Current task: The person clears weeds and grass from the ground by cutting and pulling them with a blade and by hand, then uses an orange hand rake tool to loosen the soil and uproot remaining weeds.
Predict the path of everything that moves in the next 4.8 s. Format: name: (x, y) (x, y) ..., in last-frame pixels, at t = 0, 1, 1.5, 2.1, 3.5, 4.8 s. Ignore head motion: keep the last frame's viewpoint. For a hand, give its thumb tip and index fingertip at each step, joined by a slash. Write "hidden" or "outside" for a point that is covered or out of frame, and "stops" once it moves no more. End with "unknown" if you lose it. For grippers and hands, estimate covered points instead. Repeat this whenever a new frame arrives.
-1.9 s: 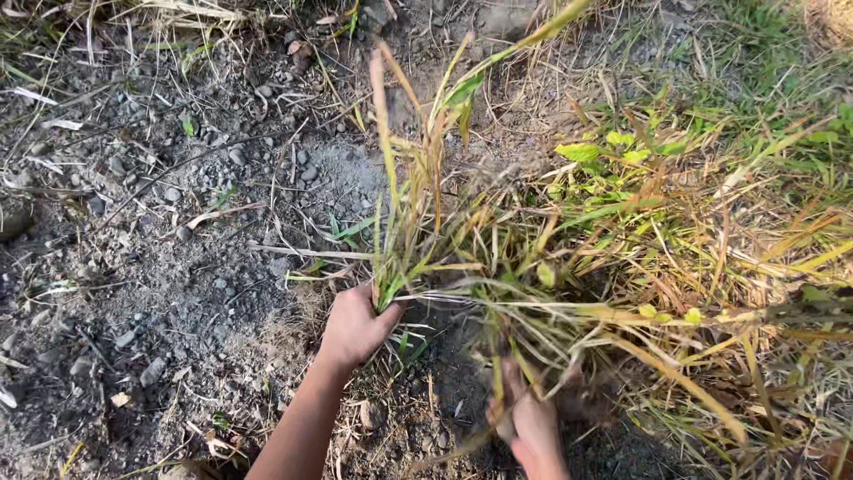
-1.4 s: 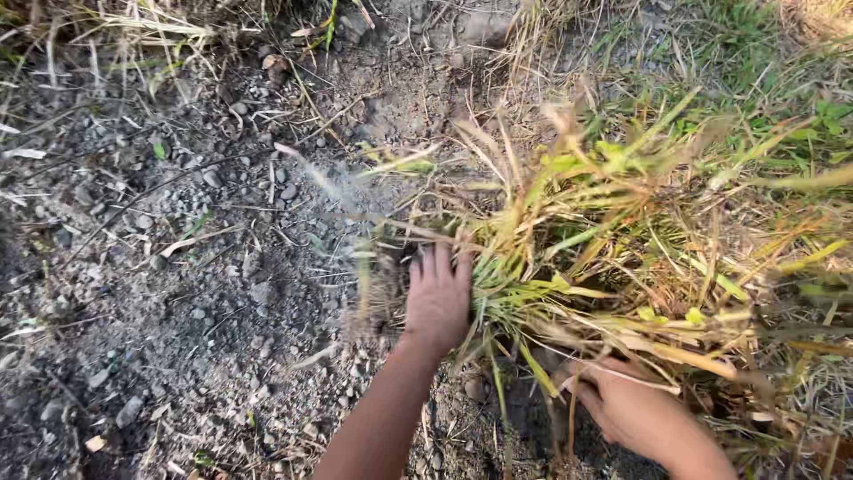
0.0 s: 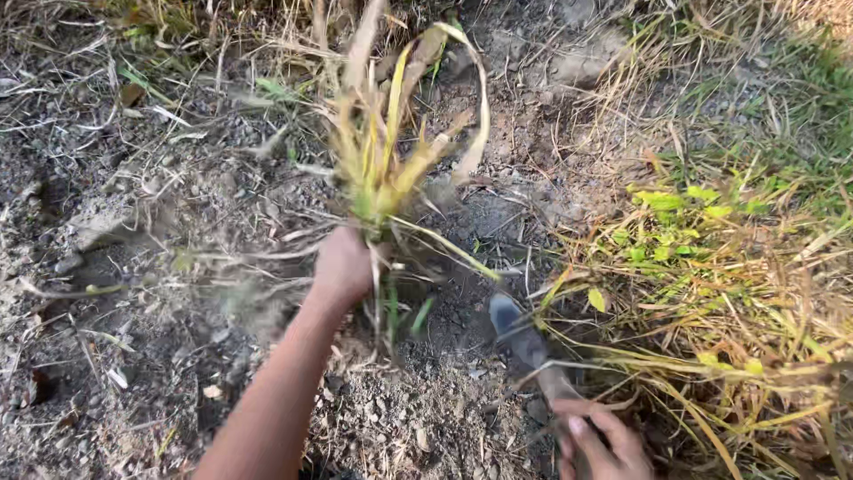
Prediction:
short machete blade: (533, 353) (501, 335) (452, 307) (244, 421) (252, 478) (565, 461)
clump of yellow-green grass: (369, 207) (187, 213) (315, 220) outside hidden hidden
bunch of weeds with roots and a long stalk: hidden hidden hidden outside outside (229, 38)
left hand: (382, 246)/(369, 231) (219, 245)/(213, 252) (289, 251)/(284, 244) outside outside (517, 383)/(507, 351)
right hand: (561, 411)/(548, 402) (516, 384)/(503, 372) (468, 355)/(456, 344) outside/(280, 445) outside outside

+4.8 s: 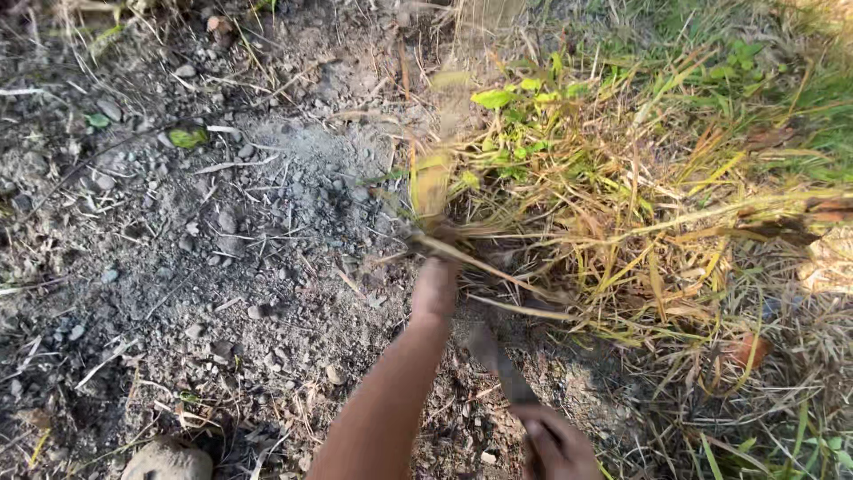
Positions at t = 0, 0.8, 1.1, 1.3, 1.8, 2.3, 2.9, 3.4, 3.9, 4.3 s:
short machete blade: (507, 376) (524, 393) (519, 358) (533, 337) (522, 328) (520, 355) (536, 391) (465, 388) outside outside
bunch of weeds with roots and a long stalk: (0, 0) (272, 319) (350, 329) (424, 293) (427, 265) (317, 231) (387, 394) (228, 324) (401, 417) (439, 451)
left hand: (448, 319)/(435, 292) (247, 344)/(248, 372) (349, 345)/(338, 349) (460, 320)/(458, 285) (440, 281)/(427, 282) (310, 261)/(310, 271) (424, 406)/(438, 356) (231, 333)/(213, 318) (417, 416)/(406, 420) (472, 469)/(459, 449)
right hand: (520, 416)/(512, 411) (532, 439)/(518, 418) (555, 381)/(533, 380) (545, 367)/(527, 368) (528, 355)/(520, 360) (531, 395)/(518, 388) (540, 431)/(526, 411) (482, 464)/(469, 426) outside outside

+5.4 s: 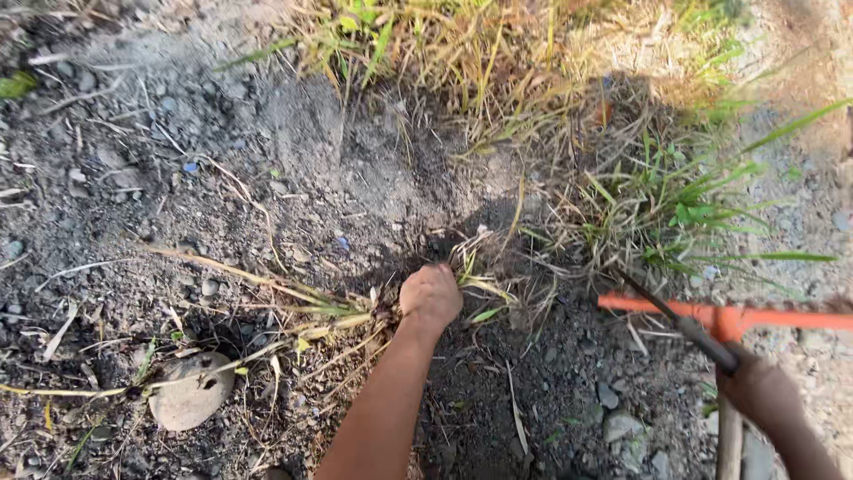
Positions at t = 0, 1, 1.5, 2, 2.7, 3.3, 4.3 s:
short machete blade: (676, 320) (600, 296) (617, 219) (599, 197) (600, 264) (687, 325) (688, 277)
orange rake with wooden handle: (729, 407) (653, 285) (655, 174) (629, 167) (646, 156) stops
bunch of weeds with roots and a long stalk: (416, 293) (431, 299) (413, 303) (339, 461) outside (464, 422) (571, 311)
left hand: (444, 282)/(437, 285) (448, 287)/(441, 284) (428, 282)/(424, 291) (345, 410)/(343, 423) (413, 472)/outside (496, 384)/(482, 373) (580, 310)/(569, 319)
right hand: (716, 370)/(726, 353) (635, 341)/(633, 331) (709, 227)/(662, 201) (655, 203)/(632, 171) (638, 266)/(625, 253) (749, 336)/(726, 315) (712, 298)/(702, 280)

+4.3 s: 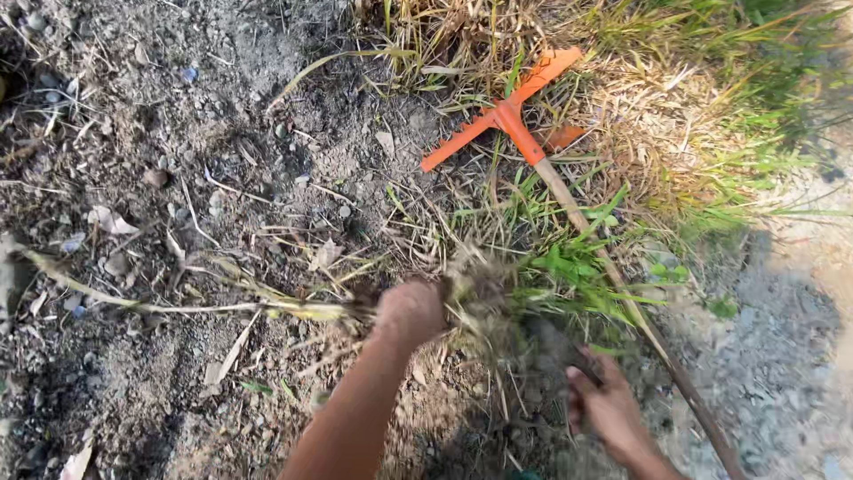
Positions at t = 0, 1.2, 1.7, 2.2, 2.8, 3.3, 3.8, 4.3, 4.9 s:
short machete blade: (561, 348) (561, 366) (535, 342) (617, 388) (597, 359) (611, 325) (569, 328) (527, 330) (539, 331)
bunch of weeds with roots and a long stalk: (420, 304) (427, 328) (251, 261) (456, 300) (484, 306) (290, 215) (494, 295) (465, 273) (458, 316)
left hand: (426, 306)/(417, 313) (457, 328)/(452, 323) (256, 255)/(242, 256) (473, 314)/(462, 313) (516, 310)/(511, 308) (307, 240)/(288, 252) (518, 314)/(518, 305) (492, 272)/(475, 280) (480, 308)/(452, 317)
right hand: (569, 378)/(576, 360) (582, 391)/(578, 370) (563, 375)/(559, 350) (637, 393)/(629, 365) (592, 378)/(593, 345) (642, 386)/(637, 361) (575, 358)/(566, 349) (547, 350)/(537, 346) (541, 397)/(532, 371)

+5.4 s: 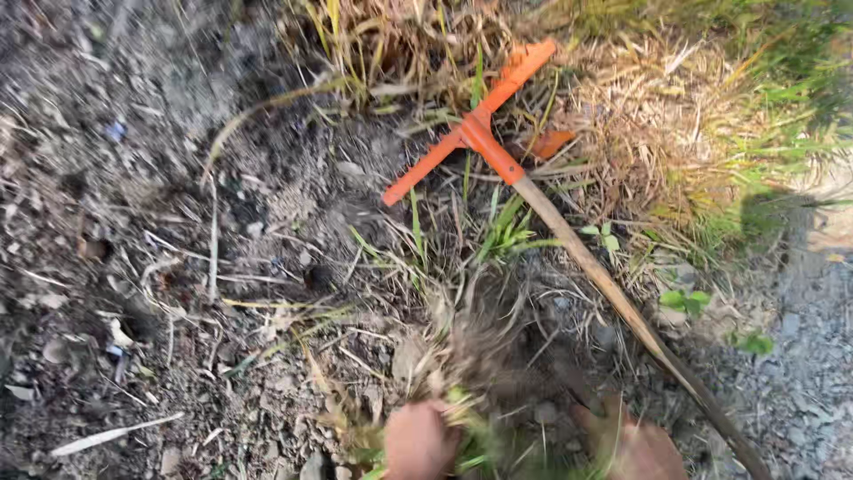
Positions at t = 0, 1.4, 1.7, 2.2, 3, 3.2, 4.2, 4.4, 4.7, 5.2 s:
short machete blade: (580, 387) hidden hidden (468, 378) (521, 320) (532, 309) (554, 347) (514, 382) (506, 338) hidden
bunch of weeds with roots and a long stalk: (446, 400) (426, 307) (418, 320) (242, 291) (252, 267) (425, 256) (478, 275) (403, 307) (149, 264) (359, 338)
left hand: (449, 406)/(431, 406) (444, 311)/(408, 293) (422, 314)/(404, 312) (249, 305)/(244, 314) (274, 276)/(279, 292) (412, 278)/(406, 258) (481, 291)/(466, 291) (398, 323)/(383, 336) (167, 266)/(165, 293) (359, 352)/(341, 352)
right hand: (588, 432)/(566, 397) (497, 388)/(477, 370) (524, 393)/(496, 375) (560, 380)/(539, 369) (615, 361)/(597, 347) (601, 327)/(589, 318) (576, 389)/(561, 378) (577, 384)/(558, 367) (571, 370)/(568, 320) (448, 385)/(448, 346)

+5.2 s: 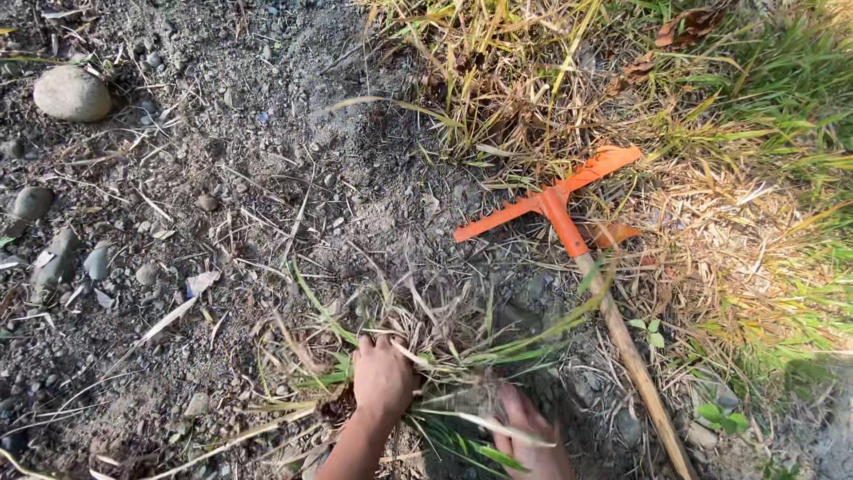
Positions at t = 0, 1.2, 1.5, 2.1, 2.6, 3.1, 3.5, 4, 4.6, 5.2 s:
orange rake with wooden handle: (596, 284) (688, 271) (679, 378) (729, 307) (670, 411) (700, 238) (635, 350) (771, 375) outside (647, 383)
bunch of weeds with roots and a long stalk: (413, 353) (390, 346) (395, 345) (407, 372) (412, 354) (337, 329) (365, 359) (375, 363) (388, 363) (377, 334)
left hand: (411, 367)/(394, 363) (387, 361)/(368, 369) (386, 361)/(369, 351) (387, 366)/(376, 363) (387, 363)/(378, 360) (312, 356)/(304, 368) (339, 368)/(336, 370) (361, 366)/(342, 364) (375, 363)/(353, 362) (365, 346)/(331, 319)
right hand: (491, 416)/(495, 380) (667, 333)/(688, 332) (654, 469)/(683, 456) (704, 360)/(734, 357) outside (679, 304)/(706, 292) (639, 435)/(657, 422) (763, 466)/(786, 469) outside (644, 467)/(662, 455)

